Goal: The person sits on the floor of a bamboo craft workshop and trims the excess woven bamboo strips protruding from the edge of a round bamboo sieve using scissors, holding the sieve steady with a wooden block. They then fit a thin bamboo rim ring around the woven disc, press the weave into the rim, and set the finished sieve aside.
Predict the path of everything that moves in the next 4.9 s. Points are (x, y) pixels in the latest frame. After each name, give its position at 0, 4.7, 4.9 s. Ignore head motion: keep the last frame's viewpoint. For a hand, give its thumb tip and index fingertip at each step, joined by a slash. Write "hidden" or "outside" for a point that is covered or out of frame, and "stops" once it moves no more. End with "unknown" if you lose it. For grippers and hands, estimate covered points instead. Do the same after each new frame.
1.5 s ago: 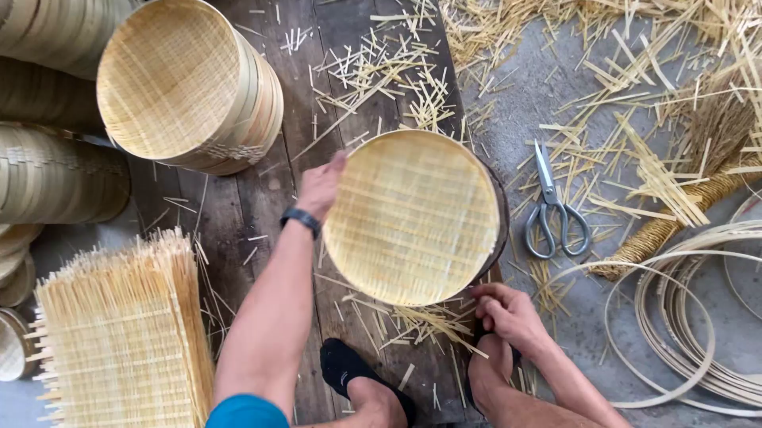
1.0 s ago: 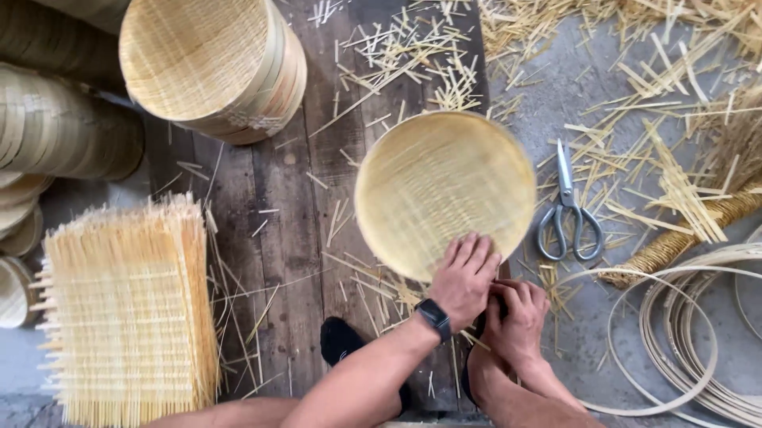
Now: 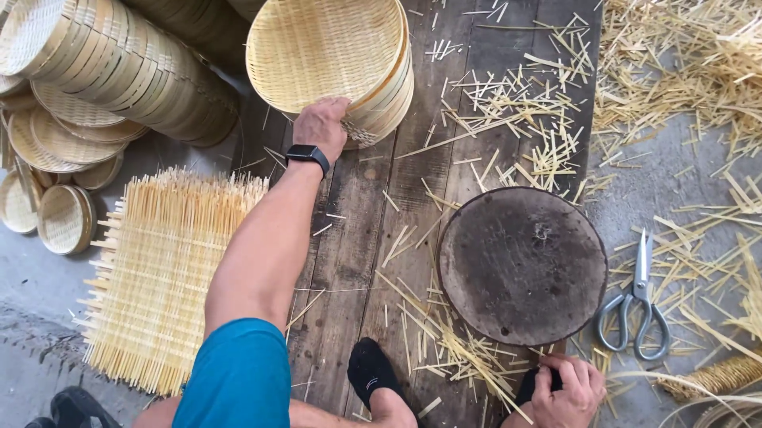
round woven bamboo sieve: (325, 45) (364, 68) (364, 68)
woven bamboo mat: (167, 283) (167, 283) (283, 101)
left hand: (333, 121)/(347, 101) (266, 248)/(322, 183) (439, 295)/(470, 263)
right hand: (544, 369)/(545, 361) (554, 327)/(543, 327) (614, 313)/(584, 306)

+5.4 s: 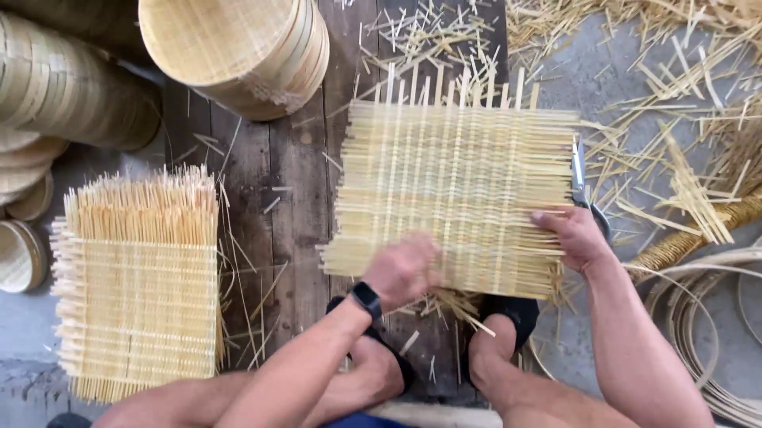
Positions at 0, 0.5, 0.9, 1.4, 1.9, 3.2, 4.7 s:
thin bamboo rim ring: (619, 339) (619, 339) (619, 339) (619, 339) outside (479, 169) (435, 207)
left hand: (440, 278)/(439, 247) (415, 239)/(402, 192) (437, 280)/(455, 229) (436, 291)/(458, 236) (480, 239)/(454, 181) (352, 162)/(362, 188) (362, 211)/(357, 204)
right hand: (537, 215)/(529, 212) (534, 217)/(528, 215) (657, 242)/(675, 235) (714, 347)/(730, 341) outside (607, 173)/(600, 140) (515, 205)/(524, 198)

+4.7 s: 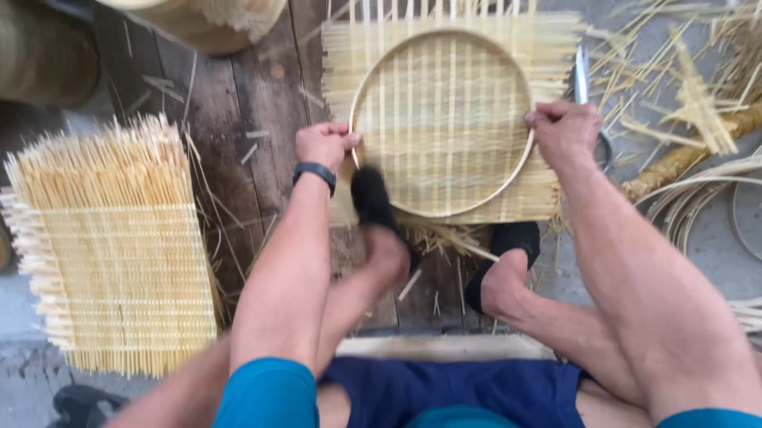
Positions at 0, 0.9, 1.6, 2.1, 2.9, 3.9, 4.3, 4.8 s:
dark round wooden mold block: hidden hidden hidden hidden hidden (466, 177) (460, 156) (458, 167)
woven bamboo mat: (443, 121) (443, 121) (455, 114) (459, 124) (454, 141) (556, 142) (424, 59) (467, 73)
thin bamboo rim ring: (442, 124) (449, 112) (454, 125) (458, 130) (449, 141) (461, 178) (452, 159) (450, 171)
large metal scissors: (582, 105) (582, 105) (582, 105) (582, 105) (600, 143) (625, 127) stops
left hand: (357, 136)/(350, 129) (364, 98)/(348, 84) (445, 21)/(445, 26) (444, 22)/(437, 39) (363, 117)/(360, 114) (369, 133)/(356, 128) (460, 171)/(404, 148) (447, 173)/(420, 127)
right hand: (531, 114)/(541, 105) (488, 124)/(518, 81) (472, 33)/outside (517, 35)/(505, 38) (606, 184)/(599, 172) (600, 168)/(584, 165) (472, 149)/(457, 102) (527, 148)/(534, 129)

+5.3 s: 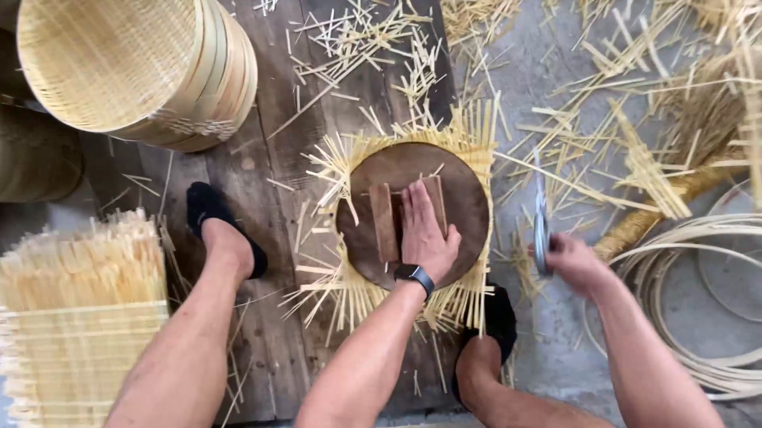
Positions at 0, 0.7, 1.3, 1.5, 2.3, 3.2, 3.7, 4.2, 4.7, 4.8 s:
dark round wooden mold block: (413, 215) (409, 217) (407, 219) (406, 219) (408, 226) (394, 235) (408, 233) (411, 236) (404, 231) (402, 230)
woven bamboo mat: (417, 136) (414, 137) (406, 139) (321, 213) (325, 194) (315, 198) (350, 172) (402, 150) (419, 145) (420, 147)
thin bamboo rim ring: (413, 215) (409, 219) (411, 220) (411, 219) (412, 225) (398, 234) (412, 232) (415, 235) (407, 230) (406, 229)
large metal scissors: (541, 220) (514, 205) (499, 182) (513, 194) (508, 183) (483, 187) (491, 187) (481, 186) (495, 191) (495, 191)
left hand: (454, 229)/(417, 183) (450, 228)/(409, 185) (440, 248)/(418, 188) (426, 249)/(428, 190) (405, 265)/(442, 227) (427, 203)/(351, 223) (453, 231)/(381, 204) (452, 261)/(402, 200) (430, 283)/(422, 205) (422, 269)/(425, 205)
right hand: (531, 254)/(532, 249) (518, 222)/(542, 211) (510, 201)/(526, 192) (526, 203)/(544, 204) (532, 198)/(539, 190) (504, 200)/(518, 192) (503, 210)/(526, 205) (496, 200)/(513, 182) (513, 206)/(524, 197) (509, 206)/(528, 189)

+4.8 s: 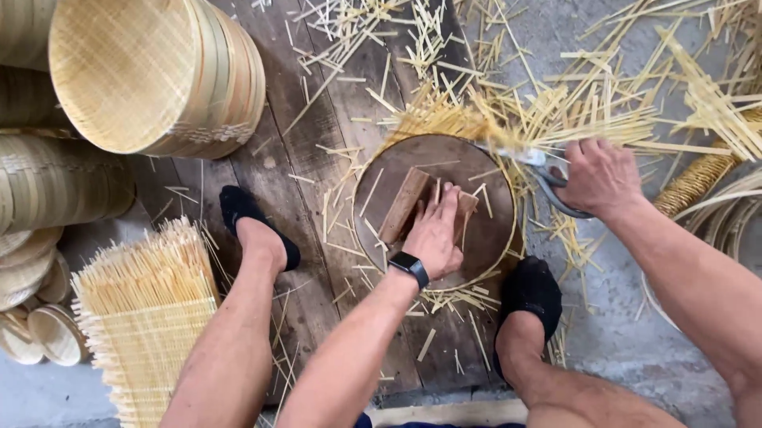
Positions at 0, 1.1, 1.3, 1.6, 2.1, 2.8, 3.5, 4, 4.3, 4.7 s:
thin bamboo rim ring: (433, 212) (430, 212) (427, 211) (424, 214) (424, 215) (433, 218) (438, 225) (432, 227) (430, 226) (435, 219)
large metal scissors: (533, 158) (493, 141) (517, 150) (501, 148) (548, 132) (618, 137) (589, 154) stops
left hand: (455, 250)/(452, 184) (429, 257)/(466, 219) (422, 272)/(457, 239) (419, 267)/(449, 245) (413, 267)/(440, 255) (437, 154)/(436, 142) (475, 146)/(468, 142) (371, 179)/(366, 177) (361, 185)/(350, 175) (368, 241)/(366, 241)
right hand: (553, 173)/(576, 150) (524, 154)/(544, 148) (544, 172)/(575, 157) (535, 161)/(543, 145) (542, 134)/(557, 132) (617, 153)/(633, 156) (513, 213)/(520, 214) (505, 234)/(516, 237) (503, 235)/(515, 235) (514, 224)/(520, 227)

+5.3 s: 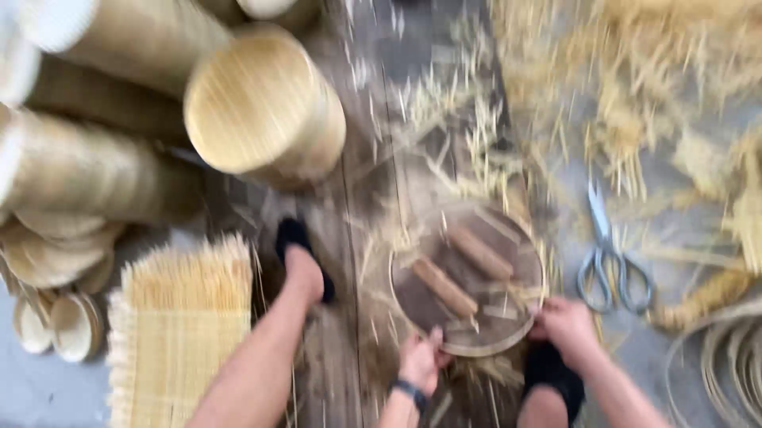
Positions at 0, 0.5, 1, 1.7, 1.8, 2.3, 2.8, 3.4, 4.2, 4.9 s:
dark round wooden mold block: (467, 278) (485, 241) (533, 287) (545, 274) (549, 278) (434, 251) stops
woven bamboo mat: hidden (453, 216) (421, 223) (460, 241) (471, 238) (465, 202) (225, 74) (220, 86) (207, 74) hidden
thin bamboo rim ring: (467, 278) (465, 221) (424, 220) (460, 241) (471, 238) (467, 202) (227, 73) (221, 85) (207, 74) hidden
woven bamboo mat: (179, 333) (179, 333) (179, 333) (179, 333) (179, 333) (179, 333) (179, 333) (179, 333) (185, 335) (298, 138)
left hand: (437, 330)/(435, 323) (428, 270)/(427, 223) (386, 203)/(385, 191) (391, 188)/(399, 199) (407, 186)/(395, 179) (454, 288)/(469, 267) (270, 140)/(281, 127) (270, 150)/(280, 131) (250, 228)/(242, 192) (355, 300)/(376, 269)
right hand: (531, 306)/(529, 302) (466, 254)/(481, 224) (592, 296)/(576, 274) (543, 325)/(527, 313) (548, 331)/(533, 323) (556, 321)/(541, 317) (566, 325)/(555, 324) (574, 327)/(563, 324) (519, 291)/(522, 304) (570, 247)/(549, 243)

